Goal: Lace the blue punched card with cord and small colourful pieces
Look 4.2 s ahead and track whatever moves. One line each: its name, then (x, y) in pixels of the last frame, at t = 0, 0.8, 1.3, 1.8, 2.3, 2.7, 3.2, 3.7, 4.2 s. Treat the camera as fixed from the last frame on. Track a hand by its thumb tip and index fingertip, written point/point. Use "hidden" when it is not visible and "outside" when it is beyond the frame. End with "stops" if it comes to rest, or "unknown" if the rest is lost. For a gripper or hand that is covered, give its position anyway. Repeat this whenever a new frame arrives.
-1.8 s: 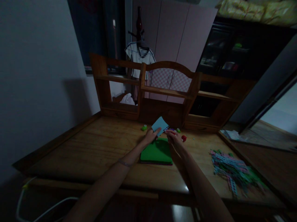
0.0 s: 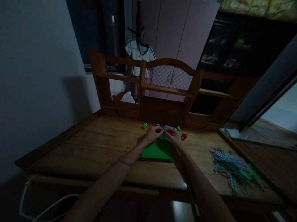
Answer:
right hand: (165, 132)/(164, 133) (166, 132)/(166, 133) (168, 130)/(167, 131) (173, 128)/(174, 125) (169, 129)/(169, 129) stops

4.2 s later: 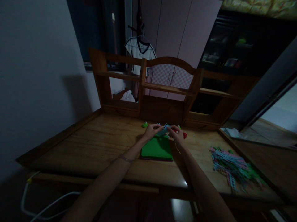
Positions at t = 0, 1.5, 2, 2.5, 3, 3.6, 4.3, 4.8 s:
light blue punched card: (163, 130) (164, 130) (166, 128) (166, 123) (167, 125) (166, 123) (157, 118) (163, 121)
left hand: (163, 128)/(163, 128) (164, 130)/(163, 128) (156, 121)/(159, 124) (156, 120)/(161, 124) (162, 128)/(161, 128) (162, 127)/(162, 131) (158, 123)/(156, 129) (162, 127)/(160, 131)
right hand: (169, 128)/(168, 129) (170, 128)/(169, 129) (173, 126)/(172, 128) (171, 127)/(168, 129) (174, 125)/(177, 121) (169, 128)/(169, 129) (185, 124)/(175, 125) (168, 130)/(170, 131)

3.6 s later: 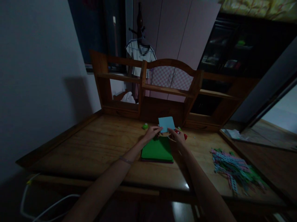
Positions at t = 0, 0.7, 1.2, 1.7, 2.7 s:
light blue punched card: (167, 124) (158, 119) (164, 122) (168, 129) hidden
left hand: (163, 128)/(163, 132) (158, 124)/(157, 130) (163, 128)/(161, 133) (163, 132)/(162, 134) unknown
right hand: (170, 129)/(170, 130) (185, 125)/(175, 126) (168, 132)/(170, 132) (175, 129)/(173, 130) (149, 123)/(147, 122)

